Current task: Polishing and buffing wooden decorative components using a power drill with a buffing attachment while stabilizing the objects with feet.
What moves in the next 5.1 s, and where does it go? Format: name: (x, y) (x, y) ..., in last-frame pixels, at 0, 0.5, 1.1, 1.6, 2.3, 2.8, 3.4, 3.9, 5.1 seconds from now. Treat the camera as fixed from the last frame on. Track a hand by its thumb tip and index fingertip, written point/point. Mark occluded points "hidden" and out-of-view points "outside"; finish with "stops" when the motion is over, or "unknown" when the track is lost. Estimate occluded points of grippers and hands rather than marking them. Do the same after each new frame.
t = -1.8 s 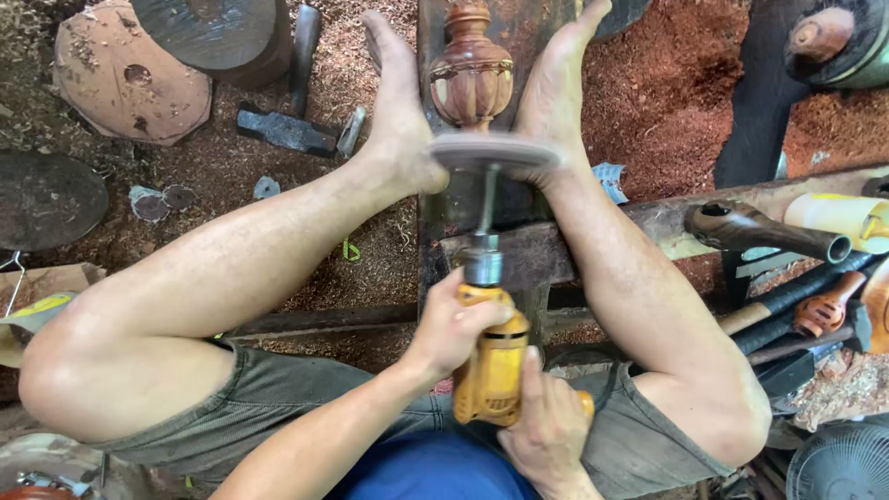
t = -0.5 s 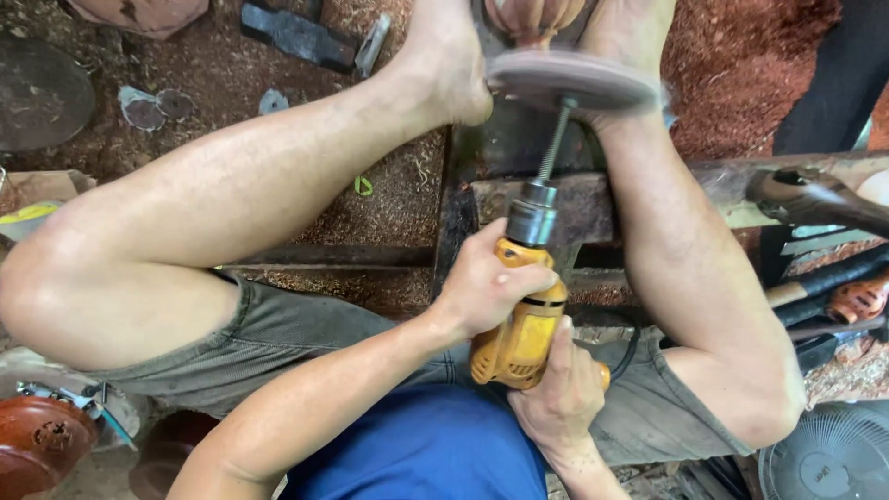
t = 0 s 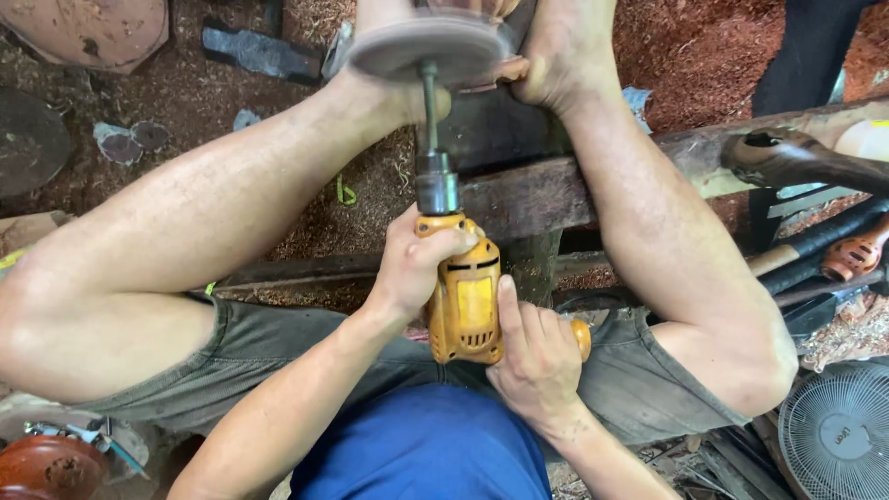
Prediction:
yellow power drill with buffing disc: (447, 243) (542, 221) (481, 231) (492, 229) (445, 210) (468, 198) (520, 188) (447, 183) (437, 165)
left hand: (465, 237)/(467, 226) (575, 219)/(554, 203) (499, 220)/(502, 219) (506, 229)/(515, 215) (430, 203)/(435, 182) (487, 205)/(480, 184) (541, 193)/(532, 169) (467, 191)/(469, 176) (454, 162)/(456, 151)
right hand: (505, 346)/(508, 277) (556, 357)/(602, 279) (538, 360)/(548, 270) (532, 336)/(544, 267) (483, 313)/(502, 267) (493, 310)/(517, 245) (527, 304)/(566, 242) (510, 294)/(510, 224) (493, 299)/(501, 208)

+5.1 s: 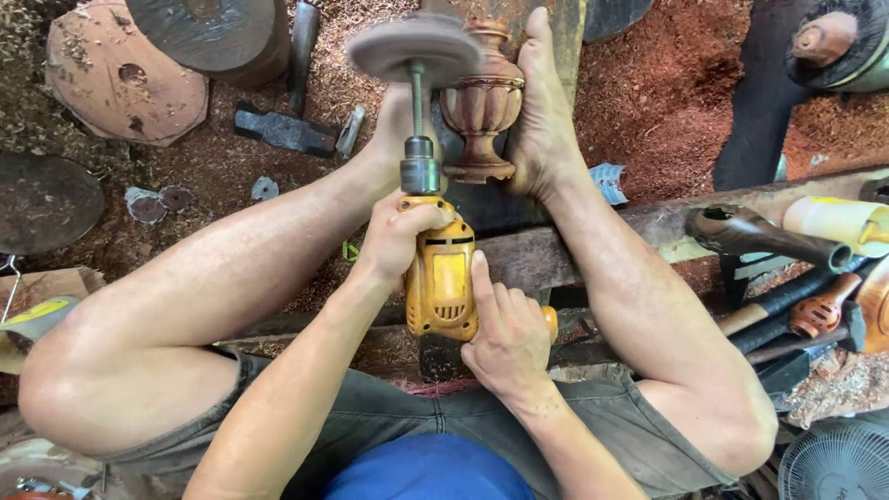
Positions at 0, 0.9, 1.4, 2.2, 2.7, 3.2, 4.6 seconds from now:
yellow power drill with buffing disc: (431, 217) (453, 184) (456, 182) (446, 173) (470, 190) (443, 195) (431, 275)
left hand: (444, 214)/(446, 207) (469, 166)/(472, 174) (472, 170)/(480, 179) (457, 171)/(471, 179) (483, 189)/(487, 181) (451, 194)/(461, 189) (451, 269)/(445, 263)
right hand: (478, 332)/(482, 251) (486, 326)/(505, 224) (485, 331)/(508, 227) (478, 290)/(489, 213) (493, 304)/(511, 237) (473, 302)/(486, 237) (469, 396)/(486, 313)

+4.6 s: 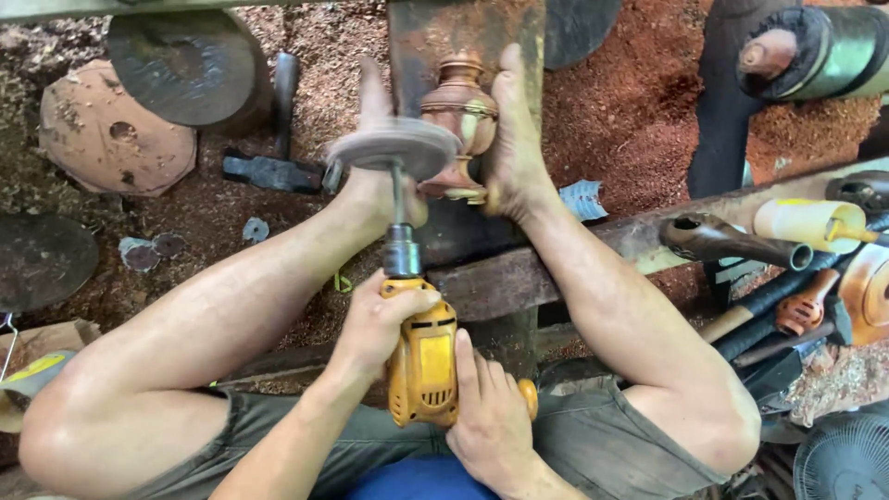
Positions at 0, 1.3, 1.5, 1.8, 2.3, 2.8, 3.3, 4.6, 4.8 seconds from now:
yellow power drill with buffing disc: (411, 301) (473, 354) (455, 352) (402, 327) (450, 322) (455, 341) (446, 287) (398, 277) (423, 276)
left hand: (429, 294)/(424, 288) (498, 358)/(481, 339) (481, 354)/(469, 336) (423, 326)/(410, 319) (474, 323)/(465, 310) (474, 341)/(468, 325) (468, 295)/(460, 274) (414, 280)/(415, 264) (444, 273)/(439, 270)
right hand: (461, 416)/(467, 333) (470, 473)/(495, 389) (479, 468)/(509, 393) (455, 445)/(465, 361) (479, 433)/(505, 363) (477, 429)/(509, 378) (458, 389)/(490, 330) (497, 60)/(437, 76) (483, 44)/(425, 67)

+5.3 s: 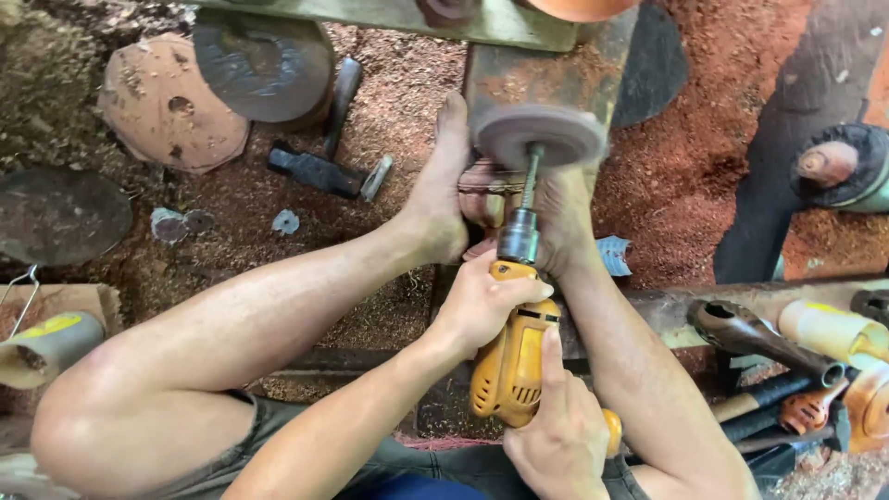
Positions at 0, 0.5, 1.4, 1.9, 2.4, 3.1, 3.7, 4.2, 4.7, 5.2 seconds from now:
yellow power drill with buffing disc: (514, 285) (480, 286) (517, 280) (457, 287) (448, 263) (462, 269) (369, 319) (314, 373) (331, 382) (334, 385)
carved wooden urn-shaped ornament: (488, 192) (488, 192) (488, 192) (488, 192) (488, 192) (488, 192) (488, 192) (509, 205) (543, 278) (510, 272)
left hand: (543, 291)/(528, 282) (505, 282)/(498, 274) (544, 285)/(528, 272) (471, 289)/(472, 276) (462, 270)/(469, 267) (477, 273)/(479, 265) (390, 332)/(392, 305) (323, 382)/(338, 348) (341, 393)/(352, 357) (345, 395)/(353, 352)
right hand: (555, 127)/(507, 139) (593, 131)/(508, 121) (551, 138)/(509, 134) (602, 127)/(508, 120) (480, 374)/(482, 307) (486, 385)/(492, 315) (501, 279)/(535, 213) (508, 183)/(544, 128) (550, 291)/(602, 281) (508, 308)/(543, 270)

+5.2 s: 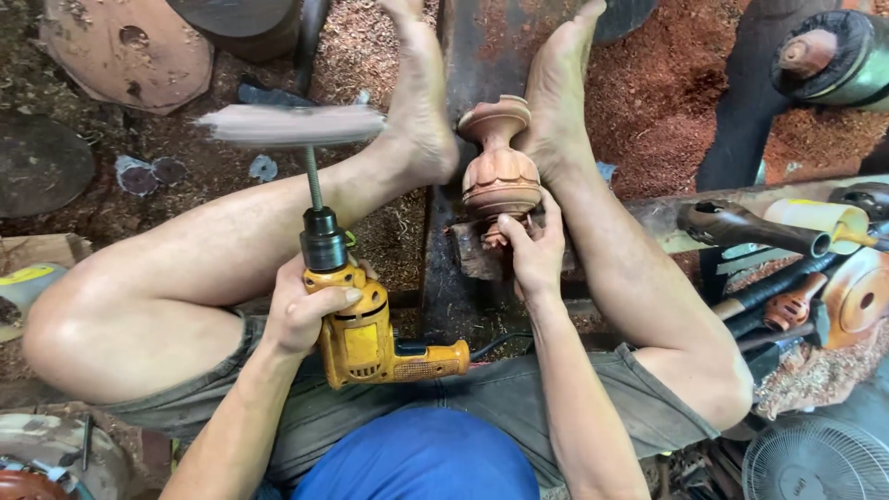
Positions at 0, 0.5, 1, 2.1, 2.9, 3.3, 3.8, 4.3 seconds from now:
yellow power drill with buffing disc: (338, 287) (349, 282) (369, 277) (506, 292) (461, 294) (417, 286) (353, 289) (456, 278)
carved wooden urn-shaped ornament: (500, 178) (486, 141) (491, 116) (497, 108) (497, 108) (497, 108) (509, 103) (496, 93)
left hand: (349, 295)/(353, 258) (360, 289)/(365, 262) (380, 287)/(388, 268) (537, 296)/(521, 285) (485, 295)/(476, 285) (437, 289)/(431, 276) (371, 290)/(368, 273) (478, 277)/(469, 270)
right hand: (501, 221)/(531, 185) (497, 178)/(503, 159) (497, 166)/(518, 141) (509, 426)/(552, 360) (496, 431)/(513, 352) (465, 361)/(513, 270) (533, 149)/(500, 155) (524, 385)/(531, 303)

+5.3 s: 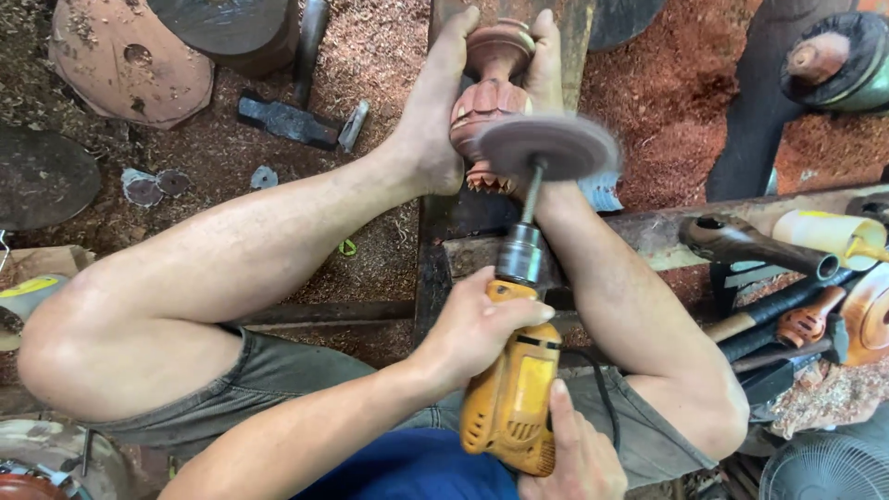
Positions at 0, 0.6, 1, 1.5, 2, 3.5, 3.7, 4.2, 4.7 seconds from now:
yellow power drill with buffing disc: (515, 306) (446, 305) (355, 314) (385, 309) (461, 298) (416, 270) (446, 203) (467, 202) (465, 241)
carved wooden urn-shaped ornament: (490, 114) (490, 114) (494, 110) (502, 102) (512, 129) stops
left hand: (546, 311)/(527, 299) (461, 299)/(460, 296) (381, 314)/(371, 298) (402, 309)/(394, 297) (477, 294)/(480, 295) (438, 274)/(439, 264) (457, 195)/(454, 200) (486, 195)/(484, 195) (485, 237)/(480, 234)
right hand: (540, 455)/(566, 385) (485, 451)/(497, 365) (463, 170)/(532, 146) (523, 186)/(503, 172) (517, 461)/(521, 367) (472, 408)/(480, 332) (465, 373)/(484, 274) (477, 360)/(506, 265) (481, 405)/(506, 311)

